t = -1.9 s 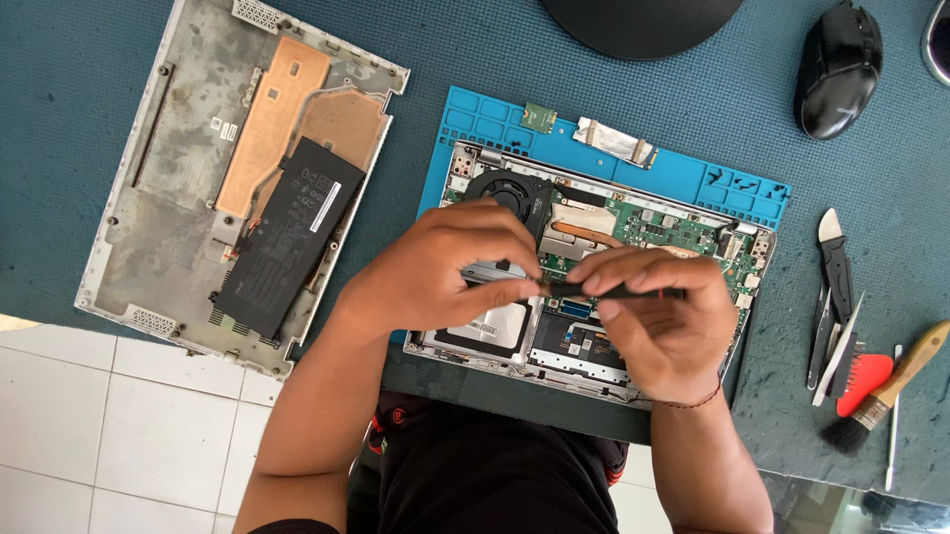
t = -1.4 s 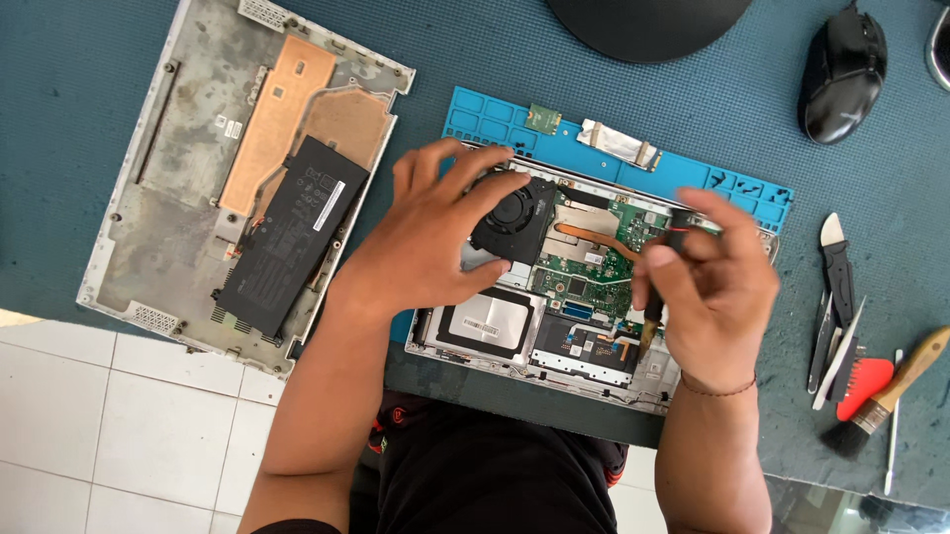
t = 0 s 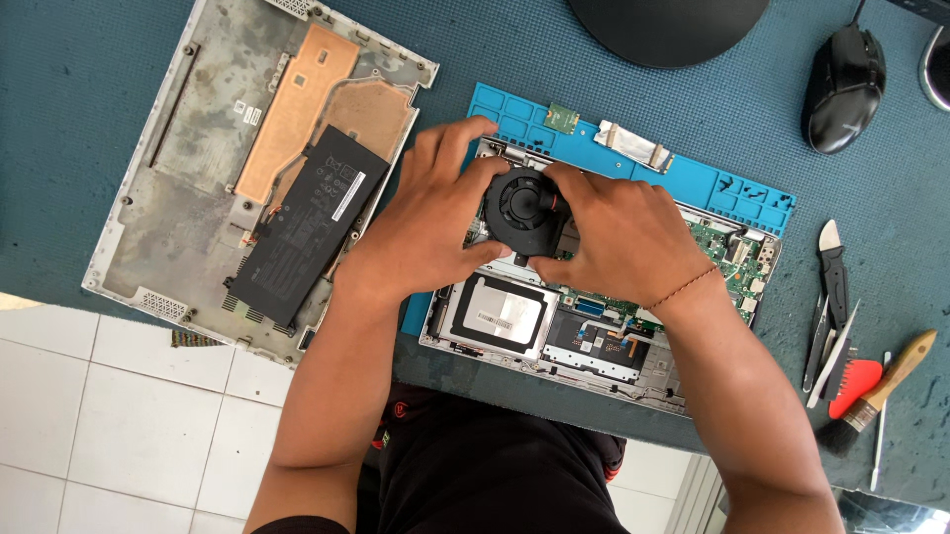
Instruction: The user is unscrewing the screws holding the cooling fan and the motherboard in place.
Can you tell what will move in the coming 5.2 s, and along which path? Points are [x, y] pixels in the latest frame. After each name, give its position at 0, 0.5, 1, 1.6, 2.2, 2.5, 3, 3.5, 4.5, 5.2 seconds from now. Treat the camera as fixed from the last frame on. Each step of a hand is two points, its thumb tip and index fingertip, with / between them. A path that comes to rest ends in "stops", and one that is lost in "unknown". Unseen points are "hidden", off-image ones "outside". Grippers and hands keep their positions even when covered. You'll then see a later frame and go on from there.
black and red screwdriver: [552, 203] [559, 191] [593, 180] [624, 101] [541, 33] [572, 30] [578, 80] [592, 78] [587, 149] [584, 126]
black laptop cooling fan: [524, 209] [529, 211] [549, 193] [568, 110] [502, 49] [507, 54] [510, 142] [510, 133] [515, 179] [512, 164]
left hand: [508, 254]/[500, 175] [524, 276]/[514, 162] [477, 163]/[460, 103] [450, 132]/[461, 87] [469, 139]/[455, 92] [473, 131]/[450, 60] [479, 140]/[425, 64] [490, 147]/[419, 62] [504, 194]/[429, 87] [492, 220]/[429, 110]
right hand: [541, 258]/[547, 179] [544, 264]/[557, 175] [558, 251]/[586, 152] [571, 179]/[619, 66] [517, 112]/[527, 6] [533, 100]/[531, 48] [559, 119]/[542, 120] [550, 96]/[555, 116] [598, 194]/[507, 148] [555, 229]/[506, 95]

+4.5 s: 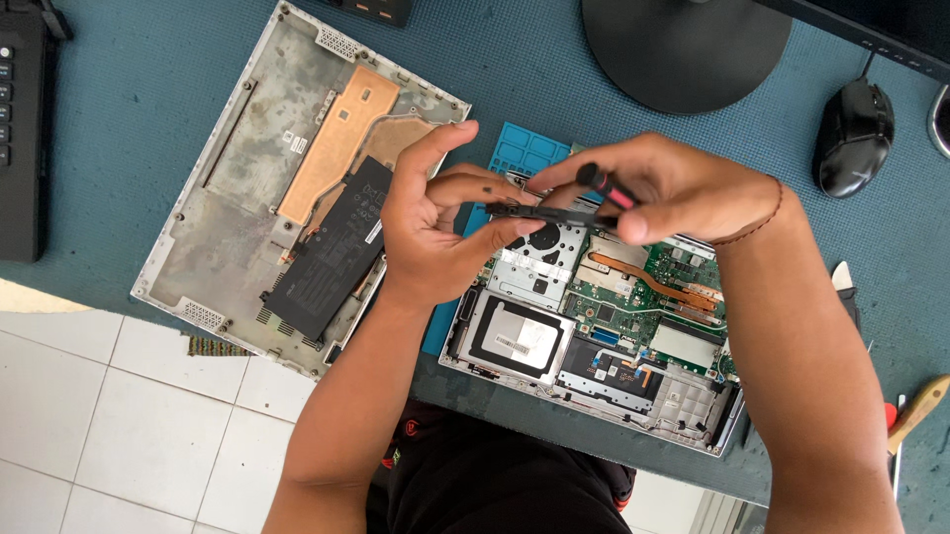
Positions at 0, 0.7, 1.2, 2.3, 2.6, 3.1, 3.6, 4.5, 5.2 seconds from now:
black and red screwdriver: [612, 190] [609, 169] [570, 80] [608, 166] [601, 182] [621, 175] [640, 190] [667, 202] [829, 242]
black laptop cooling fan: [546, 215] [545, 203] [523, 96] [528, 109] stops
left hand: [533, 227]/[471, 131] [522, 250]/[474, 153] [486, 170]/[480, 142] [526, 195]/[530, 169] [529, 191]/[533, 175] [486, 151]/[495, 147] [496, 145]/[493, 141] [515, 161]/[511, 155] [497, 137]/[500, 131]
right hand: [622, 232]/[536, 185] [578, 260]/[539, 139] [532, 153]/[539, 48] [631, 169]/[624, 148] [612, 192]/[605, 171] [642, 190]/[636, 159] [658, 205]/[652, 178] [684, 212]/[683, 186] [908, 236]/[871, 221]

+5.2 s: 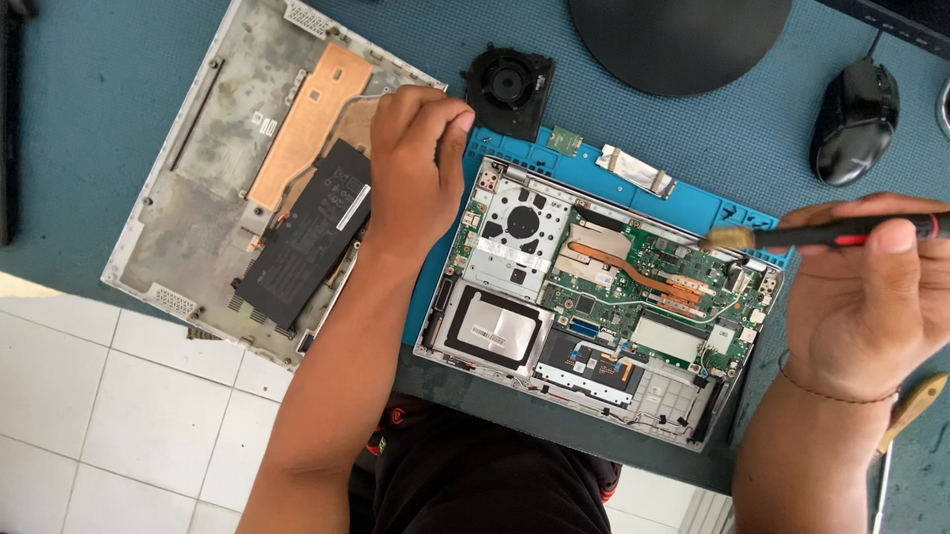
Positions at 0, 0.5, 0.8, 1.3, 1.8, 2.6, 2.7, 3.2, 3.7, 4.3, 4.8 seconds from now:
black and red screwdriver: [813, 234] [835, 330] [816, 321] [804, 317] [801, 313] [802, 314] [804, 315] [808, 315] stops
left hand: [465, 120]/[470, 113] [483, 150]/[476, 180] [492, 153]/[490, 188] [538, 184]/[530, 181] [528, 185]/[533, 188] [511, 161]/[515, 169] [501, 153]/[506, 162] [479, 135]/[481, 127] [468, 137]/[495, 154] [447, 163]/[476, 128] [442, 151]/[468, 141]
right hand: [896, 230]/[859, 213] [909, 315]/[853, 315] [879, 304]/[834, 308] [868, 299]/[827, 309] [862, 296]/[818, 305] [867, 298]/[820, 305] [868, 300]/[825, 304] [873, 299]/[828, 301] [872, 300]/[828, 300] [872, 298]/[829, 296] [871, 298]/[840, 296]

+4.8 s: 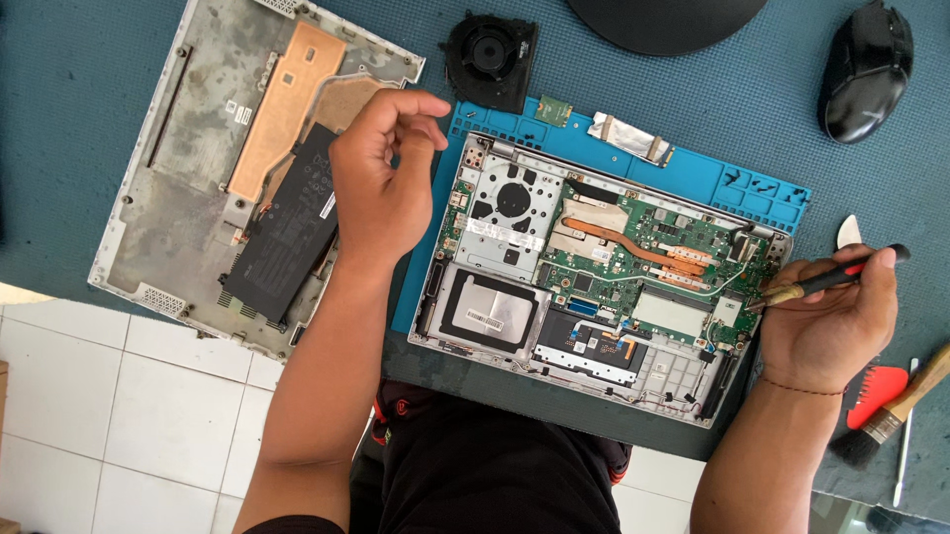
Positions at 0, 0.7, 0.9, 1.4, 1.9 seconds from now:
black and red screwdriver: [822, 279] [845, 305] [777, 217] [798, 307] [792, 312]
left hand: [419, 126]/[445, 113] [441, 195]/[474, 174] [447, 200]/[472, 182] [455, 195]/[469, 183] [458, 198]/[470, 174]
right hand: [886, 258]/[853, 258] [897, 250]/[842, 281] [760, 234]/[737, 229] [788, 317]/[814, 287] [777, 318]/[801, 303]

